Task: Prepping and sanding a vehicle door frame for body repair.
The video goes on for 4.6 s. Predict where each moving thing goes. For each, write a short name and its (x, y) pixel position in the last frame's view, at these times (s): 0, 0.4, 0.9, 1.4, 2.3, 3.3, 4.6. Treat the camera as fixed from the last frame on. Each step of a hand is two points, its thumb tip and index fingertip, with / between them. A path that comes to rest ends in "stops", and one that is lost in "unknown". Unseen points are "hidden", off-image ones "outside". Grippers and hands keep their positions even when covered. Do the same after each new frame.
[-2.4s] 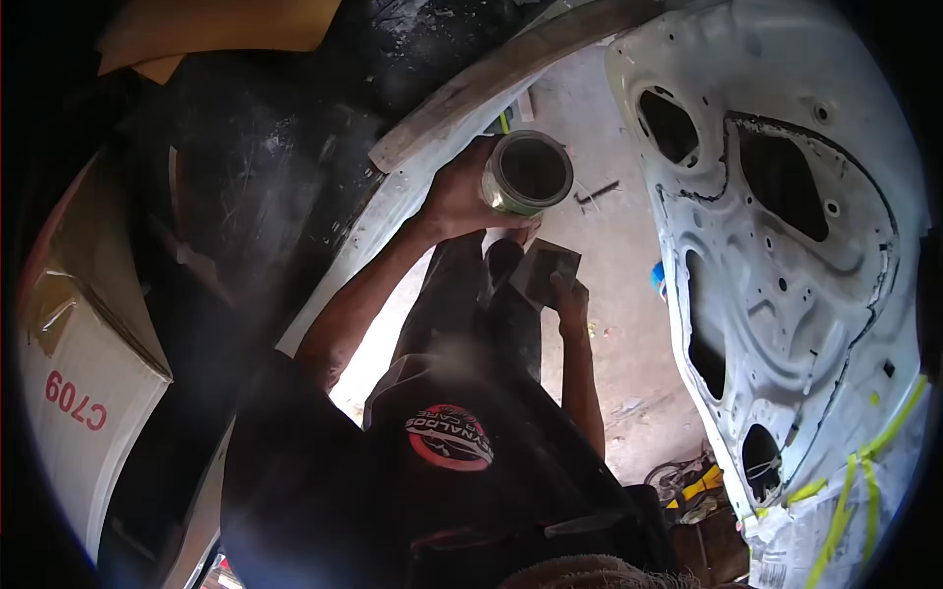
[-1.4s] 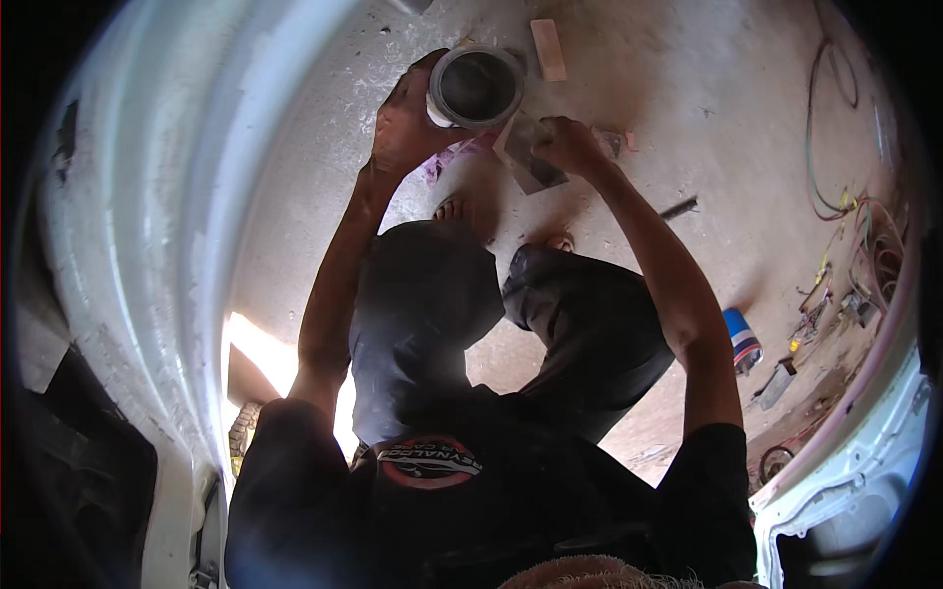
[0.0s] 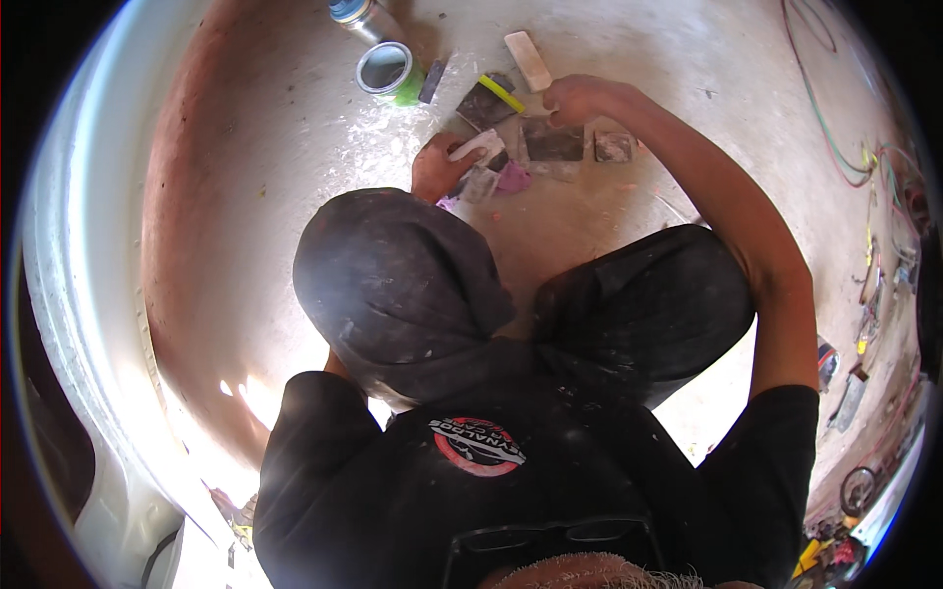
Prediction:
thin metal spreader blade: hidden hidden (588, 137) (571, 134) (532, 130) (537, 132) (528, 148)
dark spreader with yellow-green grip: (489, 100) (488, 92) (474, 98) (460, 106) stops
stack of metal spreaders: (479, 156) (470, 158) (470, 158) (469, 160) (445, 168) stops
small worn sandpaper piece: (611, 144) (611, 144) (611, 144) (612, 147) (529, 144) (528, 142) (530, 174)
left hand: (480, 153)/(461, 137) (471, 106)/(450, 84) (488, 116)/(456, 71) (473, 151)/(452, 125) (523, 126)/(519, 119) (516, 142)/(520, 139) (514, 163)/(517, 156)
right hand: (551, 121)/(558, 112) (573, 134)/(573, 119) (595, 136)/(598, 122) (614, 136)/(606, 121) (542, 139)/(545, 124) (545, 138)/(545, 129) (556, 172)/(541, 155)

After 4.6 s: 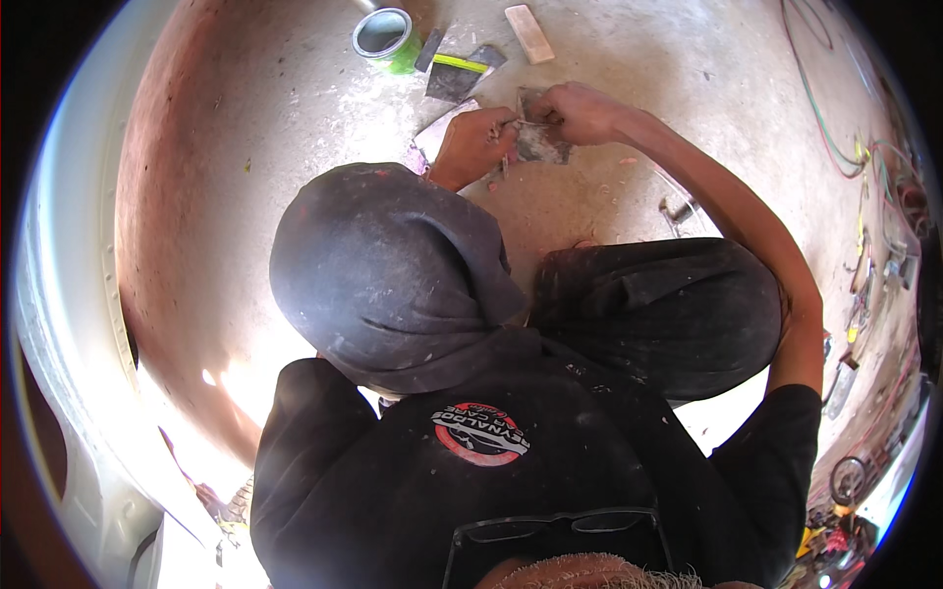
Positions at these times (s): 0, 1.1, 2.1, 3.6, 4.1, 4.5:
small worn sandpaper piece: (530, 140) (536, 129) (519, 139) (532, 132) (391, 106) (395, 111)
left hand: (513, 129)/(516, 123) (517, 123)/(524, 126) (503, 118)/(506, 118) (522, 137)/(524, 135) (375, 107)/(386, 110) (379, 126)/(384, 125)
right hand: (556, 139)/(541, 123) (558, 122)/(551, 109) (526, 132)/(524, 123) (539, 124)/(540, 122) (549, 139)/(551, 142) (556, 143)/(559, 144)

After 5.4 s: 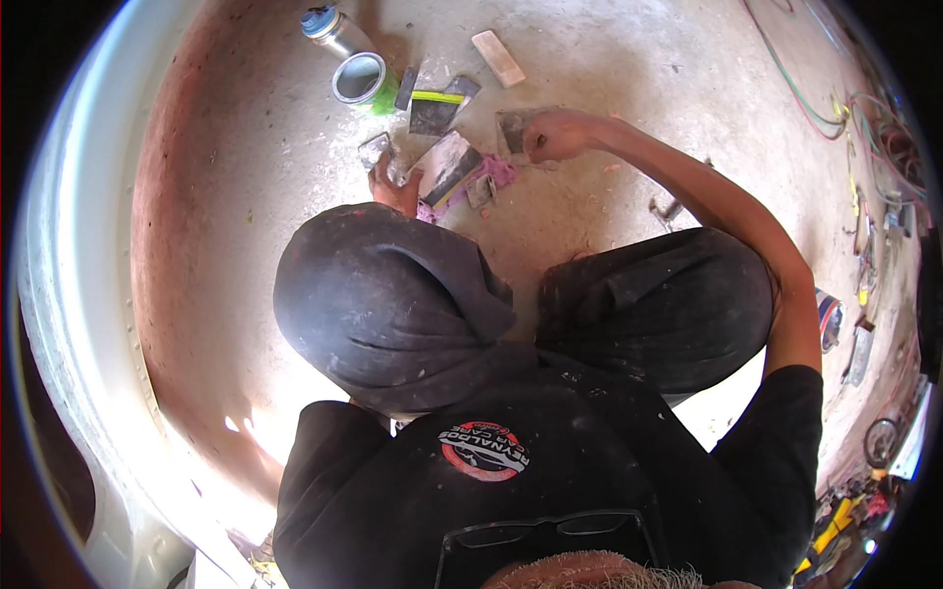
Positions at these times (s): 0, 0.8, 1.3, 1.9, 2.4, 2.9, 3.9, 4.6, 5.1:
thin metal spreader blade: hidden hidden hidden (514, 130) (514, 125) (501, 125) (469, 127) (479, 126) (481, 120)
stack of metal spreaders: (445, 168) (415, 145) (384, 146) (395, 160) (400, 163) (399, 160) stops
left hand: (419, 169)/(383, 153) (411, 151)/(407, 146) (343, 177)/(368, 167) (351, 158)/(372, 149) (372, 143)/(370, 134) (421, 331)/(505, 176) unknown
right hand: (538, 161)/(537, 157) (532, 159)/(540, 155) (539, 159)/(538, 154) (517, 161)/(526, 158) (523, 158)/(527, 152) (546, 149)/(547, 142) (498, 131)/(495, 116) (500, 129)/(506, 117) (510, 125)/(515, 114)

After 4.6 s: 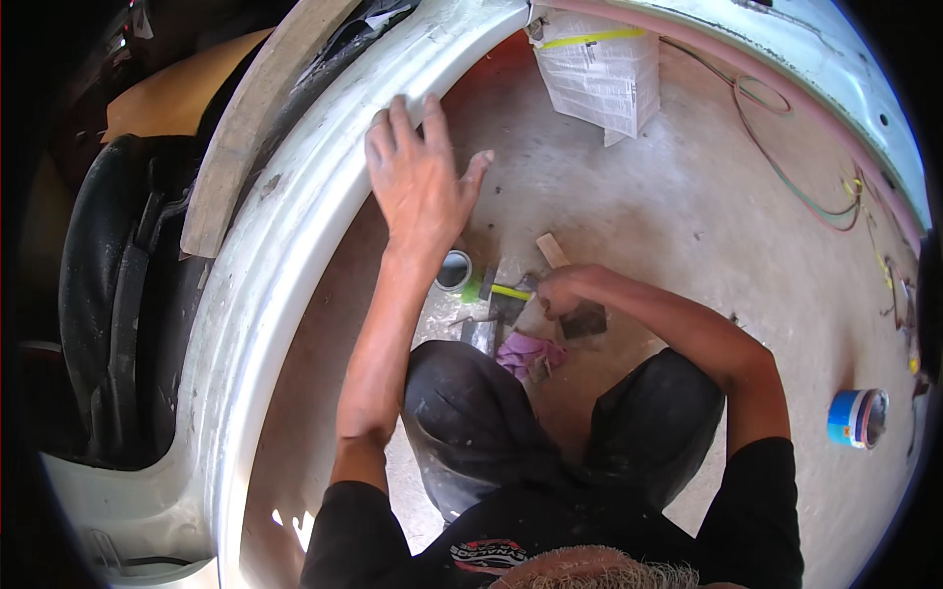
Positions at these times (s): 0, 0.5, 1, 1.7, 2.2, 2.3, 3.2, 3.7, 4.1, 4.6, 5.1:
thin metal spreader blade: (538, 317) (539, 312) (530, 316) (558, 316) (561, 319) (559, 319) (558, 317) (556, 319) (555, 313) (555, 316) hidden
left hand: (480, 152)/(426, 97) (542, 170)/(509, 108) (556, 239)/(554, 198) (587, 235)/(586, 196) (601, 234)/(600, 195) (603, 235)/(602, 198) (580, 264)/(583, 228) (578, 268)/(583, 243) (571, 248)/(563, 236) (592, 231)/(593, 171) (628, 88)/(572, 37)
right hand: (552, 319)/(559, 309) (560, 316)/(566, 306) (560, 313)/(564, 303) (568, 310)/(567, 298) (568, 309)/(569, 299) (566, 310)/(566, 300) (571, 318)/(573, 308) (571, 324)/(574, 312) (568, 317)/(573, 307) (566, 323)/(570, 316) (561, 326)/(571, 314)

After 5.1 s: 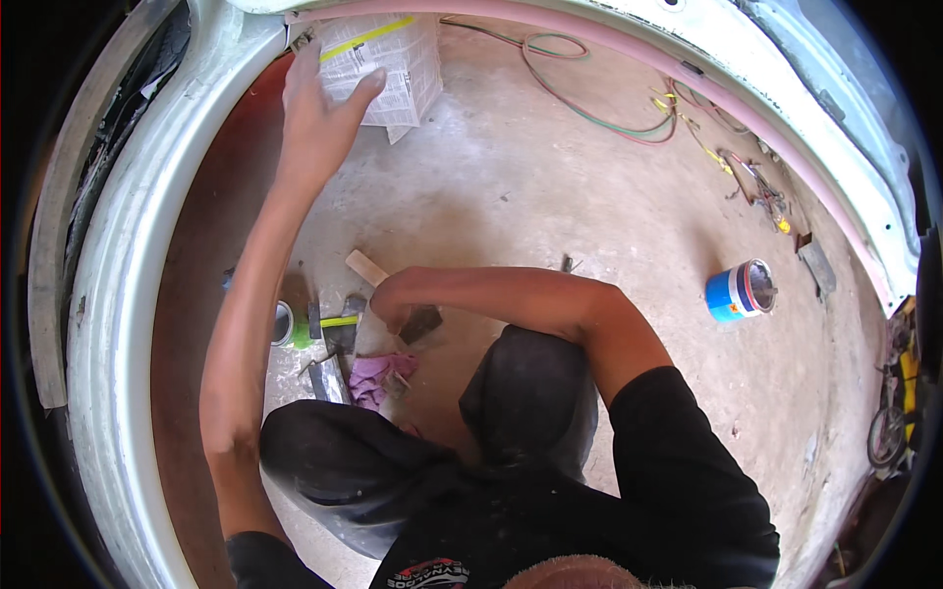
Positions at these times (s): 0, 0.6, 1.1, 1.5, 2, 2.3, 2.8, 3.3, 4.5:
left hand: (378, 81)/(321, 49) (600, 139)/(573, 38) (323, 72)/(276, 52) (362, 39)/(314, 23) (364, 42)/(307, 16) (546, 87)/(498, 6) (368, 76)/(326, 38) (445, 37)/(359, 11) (589, 100)/(485, 10)
right hand: (396, 337)/(402, 321) (410, 334)/(413, 322) (423, 331)/(427, 321) (424, 336)/(430, 326) (410, 340)/(420, 324) (423, 333)/(420, 318) (414, 333)/(423, 322) (430, 331)/(435, 317) (411, 345)/(414, 333)

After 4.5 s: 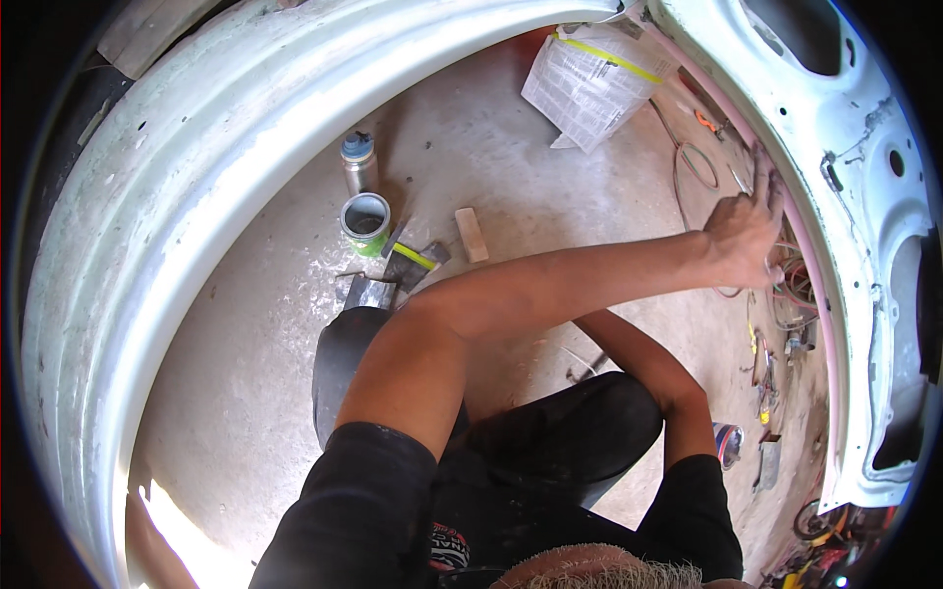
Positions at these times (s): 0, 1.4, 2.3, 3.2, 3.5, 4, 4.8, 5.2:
left hand: (773, 275)/(767, 172) (764, 195)/(758, 121) (651, 103)/(638, 44) (674, 100)/(650, 88) (530, 197)/(529, 169) (429, 327)/(469, 326) (460, 386)/(458, 338) (341, 293)/(366, 299)
right hand: (473, 323)/(477, 313) (497, 310)/(504, 299) (485, 309)/(494, 299) (490, 305)/(500, 301) (479, 316)/(487, 307) (486, 321)/(494, 311) (480, 310)/(487, 300) (496, 311)/(502, 303)

